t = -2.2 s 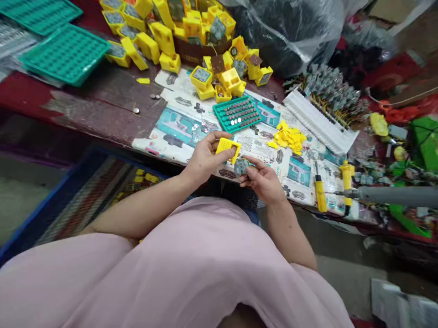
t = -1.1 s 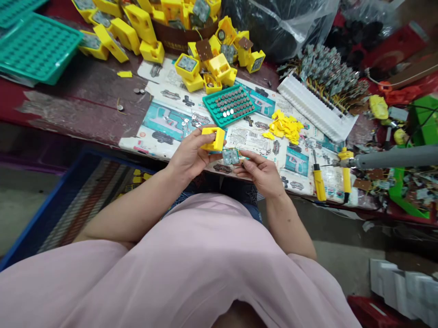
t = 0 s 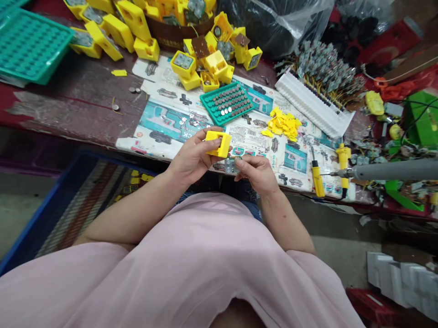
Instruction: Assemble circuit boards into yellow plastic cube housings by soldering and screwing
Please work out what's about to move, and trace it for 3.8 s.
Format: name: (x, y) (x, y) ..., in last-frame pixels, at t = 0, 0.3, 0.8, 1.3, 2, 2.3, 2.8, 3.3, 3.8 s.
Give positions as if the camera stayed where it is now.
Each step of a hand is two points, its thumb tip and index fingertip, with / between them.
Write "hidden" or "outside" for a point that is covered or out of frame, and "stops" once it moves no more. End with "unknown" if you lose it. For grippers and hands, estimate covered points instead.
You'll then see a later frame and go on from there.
yellow plastic cube housing: (218, 144) (217, 147) (213, 154) (215, 155) (214, 146) (217, 148) (216, 147) (218, 146) (227, 144)
small wired circuit board: (231, 166) (235, 160) (234, 154) (237, 153) (234, 149) (228, 159) (227, 159) (232, 163) (236, 159)
left hand: (227, 142)/(219, 132) (227, 147)/(219, 132) (226, 154)/(213, 138) (227, 155)/(217, 140) (221, 145)/(216, 133) (223, 147)/(221, 136) (221, 144)/(219, 135) (223, 144)/(218, 133) (225, 151)/(222, 130)
right hand: (234, 161)/(230, 164) (237, 163)/(234, 159) (235, 172)/(236, 161) (241, 160)/(243, 145) (244, 160)/(242, 141) (239, 162)/(234, 158) (236, 161)/(234, 160) (237, 159)/(235, 159) (242, 158)/(241, 154)

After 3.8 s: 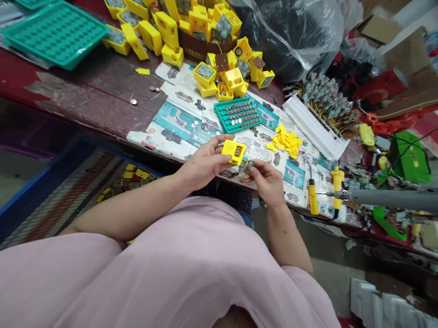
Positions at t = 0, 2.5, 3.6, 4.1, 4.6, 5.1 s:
yellow plastic cube housing: (234, 152) (267, 160) (249, 169) (249, 164) (253, 164) (253, 164)
small wired circuit board: (242, 168) (269, 181) hidden hidden (237, 168) (237, 168)
yellow soldering iron gun: (337, 187) (337, 187) (337, 187) (355, 186) (342, 182) (312, 173)
left hand: (235, 158)/(233, 138) (249, 155)/(250, 148) (243, 176)/(249, 153) (247, 173)/(253, 148) (249, 159)/(245, 156) (320, 161)/(308, 164)
right hand: (248, 167)/(246, 163) (288, 160)/(268, 165) (339, 199)/(345, 203) (334, 197)/(340, 199) (435, 283)/(399, 274) (284, 196)/(300, 182)

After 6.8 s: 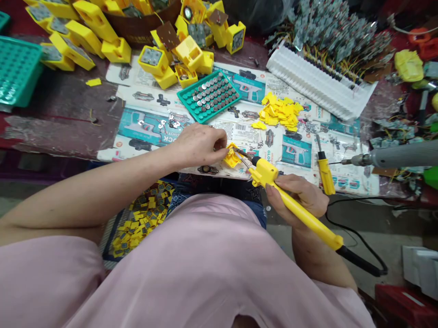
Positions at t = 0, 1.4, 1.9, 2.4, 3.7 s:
right hand: (268, 185)/(275, 188) (257, 189)/(266, 194) (265, 185)/(274, 190) (261, 185)/(268, 191) (262, 182)/(271, 188)

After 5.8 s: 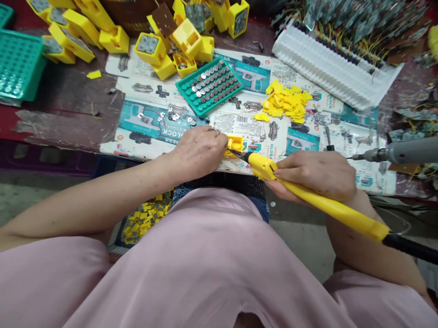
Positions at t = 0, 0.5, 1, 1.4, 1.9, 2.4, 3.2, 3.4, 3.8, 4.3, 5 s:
yellow plastic cube housing: (233, 146) (234, 147) (233, 146) (234, 144) (227, 155) (230, 154) (231, 155) (230, 155) (231, 154) (230, 154) (211, 125)
yellow soldering iron gun: (286, 182) (288, 175) (310, 172) (331, 190) (326, 172) (308, 180) (285, 179) (279, 178) (275, 177) (287, 177) (311, 179)
yellow-handled screwdriver: (331, 148) (331, 148) (331, 148) (331, 148) (299, 160) (272, 171) (247, 170) (242, 171) (243, 168) (246, 171) (257, 179)
left hand: (220, 144)/(218, 148) (221, 144)/(218, 150) (224, 143)/(219, 150) (229, 151)/(228, 133) (224, 162)/(231, 139) (224, 163)/(222, 143) (225, 163)/(222, 149) (226, 163)/(222, 149) (227, 163)/(221, 149) (224, 161)/(219, 149) (200, 122)/(218, 126)
right hand: (272, 179)/(276, 182) (268, 170)/(271, 170) (294, 170)/(288, 166) (294, 192)/(321, 166) (326, 174)/(314, 164) (279, 182)/(278, 169) (262, 180)/(254, 174) (262, 179)/(251, 174) (264, 180)/(248, 175) (264, 174)/(267, 166) (269, 176)/(290, 164)

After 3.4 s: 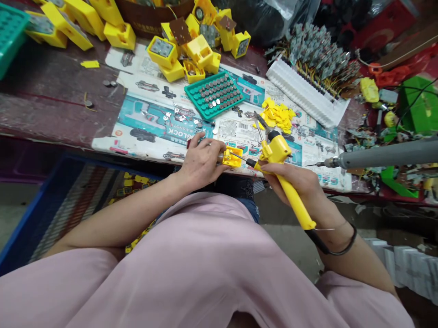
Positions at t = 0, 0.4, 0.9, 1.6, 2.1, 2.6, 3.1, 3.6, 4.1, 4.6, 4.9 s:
yellow plastic cube housing: (233, 157) (234, 156) (233, 156) (226, 127) (219, 129) (200, 128) (183, 119) (117, 105) (171, 148) (209, 152) (217, 152)
small wired circuit board: hidden hidden hidden (216, 157) (219, 159) (203, 151) (186, 151) (162, 150) (180, 178) hidden hidden
yellow soldering iron gun: (283, 173) (277, 174) (286, 174) (309, 173) (297, 166) (254, 159) (252, 155) (310, 157) (307, 153) (288, 145) (279, 134)
yellow-handled screwdriver: (257, 166) (255, 165) (257, 167) (274, 168) (265, 164) (232, 154) (237, 146) (305, 147) (301, 145) (298, 149) (298, 149)
left hand: (228, 165)/(225, 151) (229, 165)/(225, 151) (227, 163)/(223, 151) (223, 123)/(227, 130) (219, 125)/(222, 130) (212, 143)/(192, 121) (196, 136)/(175, 108) (103, 102)/(145, 102) (158, 145)/(186, 142) (204, 155)/(212, 137) (216, 154)/(219, 138)
right hand: (268, 176)/(260, 170) (267, 178)/(254, 173) (266, 172)/(271, 165) (274, 173)/(294, 161) (266, 168)/(278, 157) (236, 159)/(235, 154) (238, 153)/(235, 147) (299, 160)/(299, 150) (291, 157)/(296, 146) (270, 149)/(269, 142) (263, 144)/(260, 135)

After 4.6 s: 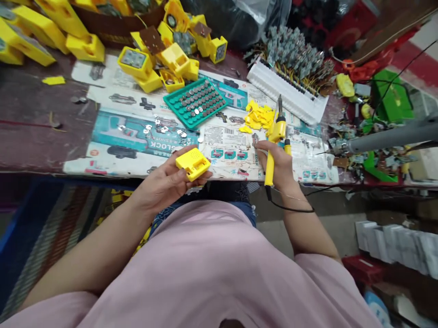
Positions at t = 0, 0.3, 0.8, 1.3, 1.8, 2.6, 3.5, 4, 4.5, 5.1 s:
yellow plastic cube housing: (193, 164) (202, 163) (206, 162) (216, 184) (211, 178) (218, 158) (221, 162) (222, 160) (218, 158) (218, 159)
yellow soldering iron gun: (274, 146) (264, 136) (266, 137) (260, 152) (255, 150) (264, 143) (262, 149) (256, 153) (254, 144) (252, 138)
left hand: (187, 170)/(196, 147) (199, 167)/(203, 147) (207, 163)/(211, 150) (227, 158)/(235, 174) (225, 151)/(227, 166) (222, 165)/(220, 140) (230, 172)/(225, 148) (231, 171)/(226, 149) (221, 159)/(217, 144) (223, 163)/(217, 144)
right hand: (257, 152)/(255, 144) (249, 147)/(246, 138) (255, 145)/(250, 138) (235, 169)/(242, 152) (230, 168)/(239, 143) (233, 156)/(248, 135) (233, 160)/(245, 140) (234, 160)/(237, 144) (232, 157)/(233, 140) (229, 155)/(230, 138)

